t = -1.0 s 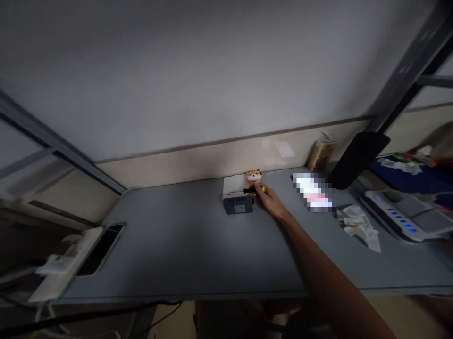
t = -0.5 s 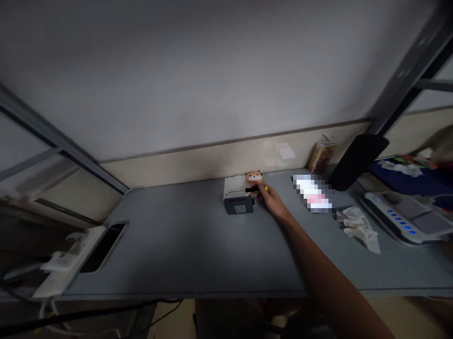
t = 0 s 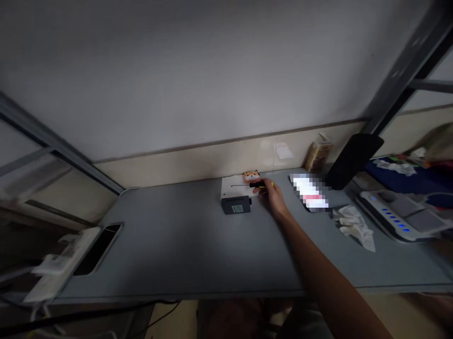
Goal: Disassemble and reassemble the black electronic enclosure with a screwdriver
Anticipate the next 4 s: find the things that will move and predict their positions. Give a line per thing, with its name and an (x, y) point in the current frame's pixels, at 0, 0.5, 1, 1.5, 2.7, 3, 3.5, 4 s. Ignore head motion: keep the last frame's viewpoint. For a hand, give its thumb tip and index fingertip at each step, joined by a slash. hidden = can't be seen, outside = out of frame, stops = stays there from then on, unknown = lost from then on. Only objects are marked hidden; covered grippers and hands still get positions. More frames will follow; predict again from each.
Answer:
black electronic enclosure: (236, 205) (241, 208) (242, 210) (243, 214) (243, 203) (242, 204) (236, 204) (236, 204)
black and yellow screwdriver: (253, 185) (257, 182) (258, 182) (258, 182) (256, 190) (256, 186) (243, 191) (253, 186)
right hand: (263, 174)/(254, 183) (269, 173)/(259, 181) (270, 172)/(259, 181) (269, 173)/(261, 181) (264, 177)/(259, 187) (264, 175)/(258, 184) (246, 185)/(243, 191) (262, 177)/(256, 183)

